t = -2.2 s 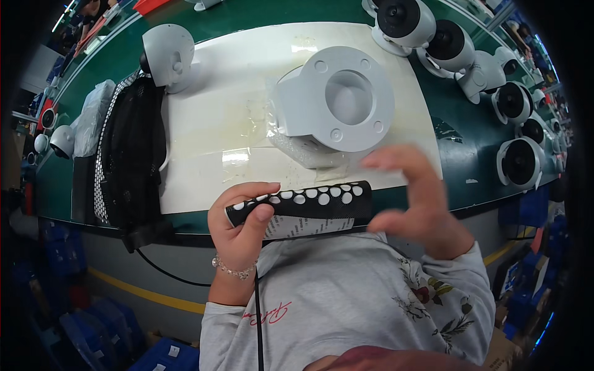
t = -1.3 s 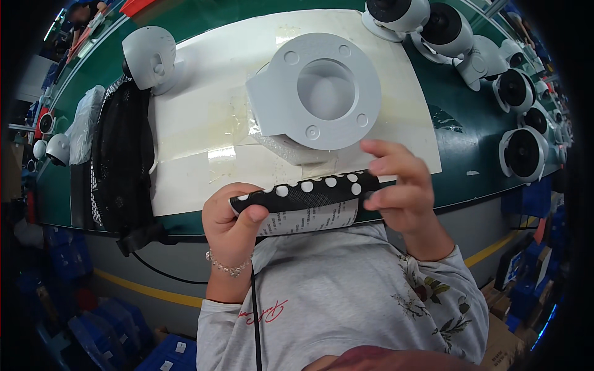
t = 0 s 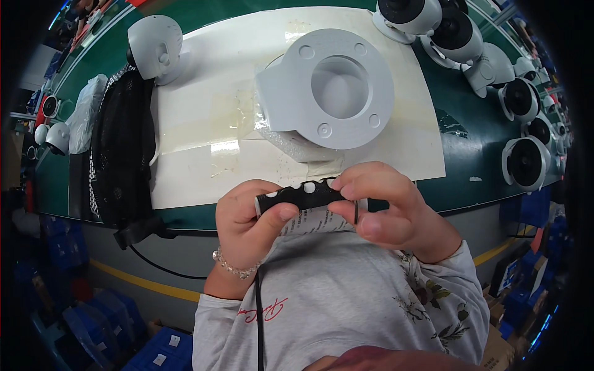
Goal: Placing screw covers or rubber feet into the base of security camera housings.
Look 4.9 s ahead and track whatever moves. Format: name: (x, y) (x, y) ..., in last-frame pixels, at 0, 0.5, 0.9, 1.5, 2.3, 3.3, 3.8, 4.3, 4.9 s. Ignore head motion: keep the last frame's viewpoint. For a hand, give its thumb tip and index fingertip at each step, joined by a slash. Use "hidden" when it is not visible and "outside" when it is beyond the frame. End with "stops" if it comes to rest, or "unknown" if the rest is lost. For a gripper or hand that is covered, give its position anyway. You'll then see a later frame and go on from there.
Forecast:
black sheet of adhesive rubber feet: (311, 198) (313, 204) (313, 201) (340, 194) (340, 185) (343, 185) (332, 186) (339, 186) (333, 189)
white camera housing: (407, 15) (407, 15) (407, 15) (407, 15) (407, 15) (407, 15) (407, 15) (407, 15) (415, 47)
round black rubber foot: hidden hidden hidden (373, 65) (355, 53) stops
round black rubber foot: hidden hidden hidden (404, 21) (321, 44) (289, 67) stops
round black rubber foot: (356, 212) (375, 213) (375, 235) outside hidden hidden (322, 137) (313, 137) (313, 137)
left hand: (295, 207)/(286, 208) (293, 214)/(289, 213) (280, 197)/(298, 187) (321, 221)/(287, 196) (320, 201)/(293, 182) (320, 192)/(287, 185) (320, 191)/(295, 178) (317, 192)/(290, 182) (309, 191)/(287, 183)
right hand: (341, 207)/(350, 225) (339, 201)/(360, 222) (339, 199)/(373, 257) (395, 72)/outside (338, 54)/outside (369, 111)/(361, 91) (345, 160)/(338, 131) outside (439, 40)/(439, 18)

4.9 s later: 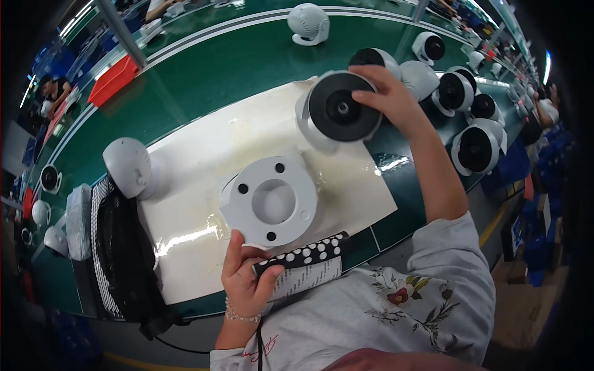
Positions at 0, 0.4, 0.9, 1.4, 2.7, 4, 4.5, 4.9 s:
black sheet of adhesive rubber feet: (303, 260) (301, 263) (301, 267) (300, 272) (310, 253) (303, 275) (300, 273) (302, 261)
white camera housing: (270, 200) (269, 205) (269, 207) (263, 220) (266, 207) stops
white camera housing: (340, 109) (432, 132) (439, 124) stops
white camera housing: (375, 67) (375, 67) (373, 73) (398, 62) stops
white camera housing: (308, 23) (308, 23) (308, 23) (308, 23) (334, 27) (375, 86) stops
left hand: (284, 267)/(266, 265) (281, 270)/(260, 266) (281, 276)/(265, 265) (275, 283)/(259, 273) (279, 256)/(268, 249) (292, 292)/(276, 291) (295, 285)/(269, 285) (296, 275)/(269, 283)
right hand: (357, 95)/(354, 71) (443, 123)/(443, 102) (362, 82)/(360, 62) (325, 54)/(327, 49) (338, 53)/(335, 48) (315, 275)/(302, 258) (323, 272)/(306, 257) (323, 225)/(326, 219)

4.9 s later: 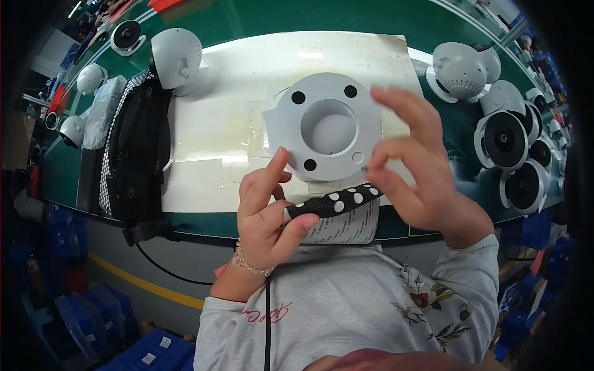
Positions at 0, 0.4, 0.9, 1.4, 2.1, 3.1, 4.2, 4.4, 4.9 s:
black sheet of adhesive rubber feet: (334, 206) (338, 199) (337, 202) (348, 202) (345, 218) (334, 213) (327, 236) (314, 234) (321, 229)
white camera housing: (324, 127) (326, 131) (325, 130) (326, 129) outside (470, 28) stops
white camera housing: (458, 71) (458, 71) (458, 71) (458, 71) (458, 71) (334, 110) (326, 124) stops
round black rubber foot: (365, 170) (357, 162) (359, 161) (353, 156) hidden hidden hidden hidden hidden
round black rubber foot: hidden hidden hidden hidden hidden hidden (331, 206) (324, 228) (327, 210)
left hand: (321, 219)/(287, 218) (318, 205)/(291, 209) (318, 203)/(293, 208) (322, 208)/(298, 209) (310, 231)/(296, 214) (301, 221)/(289, 217) (323, 249)/(300, 238) (313, 234)/(310, 225) (314, 237)/(314, 218)
right hand: (377, 170)/(384, 163) (376, 168)/(375, 155) (364, 189)/(362, 166) (349, 94)/(342, 48) (344, 29)/(349, 24) (398, 71)/(380, 81) (335, 234)/(329, 228) (334, 235)/(329, 235) (326, 237)/(329, 213)

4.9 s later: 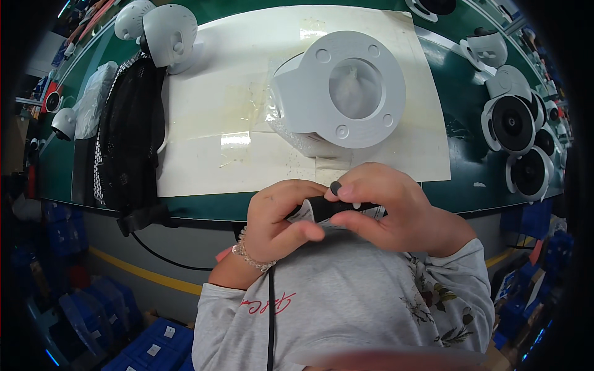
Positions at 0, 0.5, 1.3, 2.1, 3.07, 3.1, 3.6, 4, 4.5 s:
black sheet of adhesive rubber feet: (334, 209) (336, 207) (362, 189) (362, 185) (364, 185) (364, 185) (366, 191) (361, 192) (356, 192)
white camera housing: (341, 92) (341, 92) (341, 98) (340, 99) (331, 93) (331, 92) (342, 104) stops
round black rubber foot: (335, 188) (347, 178) (401, 8) (412, 11) (324, 58) stops
left hand: (326, 218)/(325, 196) (318, 204)/(320, 202) (332, 188)/(322, 174) (331, 186)/(320, 175) (331, 188)/(325, 172) (331, 188)/(325, 173) (330, 198)/(325, 183) (333, 210)/(325, 161) (322, 188)/(317, 176)
right hand: (339, 217)/(345, 190) (338, 207)/(349, 175) (386, 65)/(401, 13) (391, 65)/(415, 15) (339, 81)/(347, 58) (339, 89)/(348, 58) outside outside (403, 62)/(406, 61)

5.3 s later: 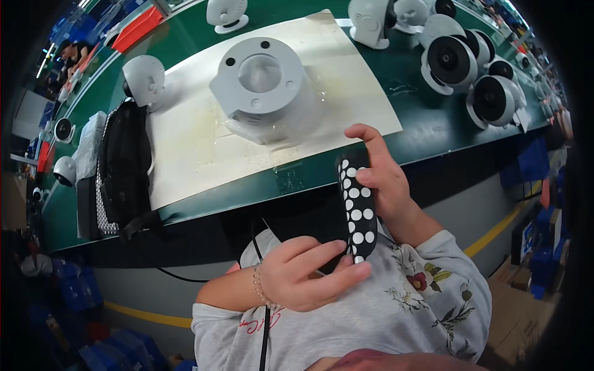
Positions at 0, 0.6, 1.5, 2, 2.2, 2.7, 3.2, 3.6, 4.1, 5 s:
black sheet of adhesive rubber feet: (356, 209) (340, 248) (343, 248) (361, 243) (399, 195) (294, 158) (292, 187) (282, 180) (284, 172) (303, 152)
round black rubber foot: hidden hidden hidden hidden hidden hidden hidden hidden (310, 161) (274, 113)
left hand: (344, 264)/(360, 264) (317, 218)/(311, 191) (329, 206)/(317, 211) (306, 238)/(294, 163) (313, 206)/(311, 168) (260, 207)/(249, 191) (280, 202)/(266, 178) (276, 190)/(268, 182) (274, 186)/(267, 181) (282, 161)/(274, 146)
right hand: (360, 173)/(345, 128) (353, 212)/(318, 192) (349, 207)/(334, 193) (346, 139)/(332, 152) (451, 52)/(434, 61) (336, 175)/(321, 89) (324, 195)/(307, 167) (323, 164)/(316, 155) (310, 166)/(294, 151) (317, 91)/(311, 73)

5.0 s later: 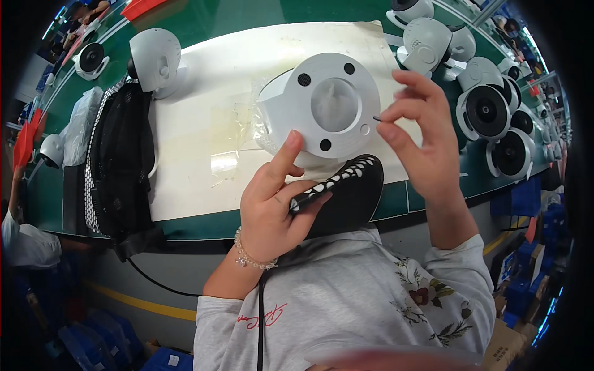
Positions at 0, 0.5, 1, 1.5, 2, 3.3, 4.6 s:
black sheet of adhesive rubber feet: (343, 190) (341, 187) (318, 202) (306, 201) (324, 194) (344, 213) (328, 207)
white camera housing: (321, 107) (324, 101) (284, 42) outside outside stops
white camera housing: (411, 9) (411, 9) (411, 9) (411, 9) (444, 15) (313, 63) (332, 116)
round black rubber foot: (377, 119) (363, 130) (368, 124) hidden hidden hidden hidden
left hand: (315, 194)/(313, 180) (313, 192)/(310, 178) (293, 214)/(286, 199) (279, 214)/(270, 197) (298, 203)/(285, 187) (308, 230)/(317, 216) (310, 227)/(289, 200)
right hand: (381, 133)/(380, 111) (375, 155)/(374, 127) (329, 79)/(319, 58) (284, 16)/(288, 16) outside/(446, 0) (313, 37)/(278, 46) (379, 205)/(376, 160)

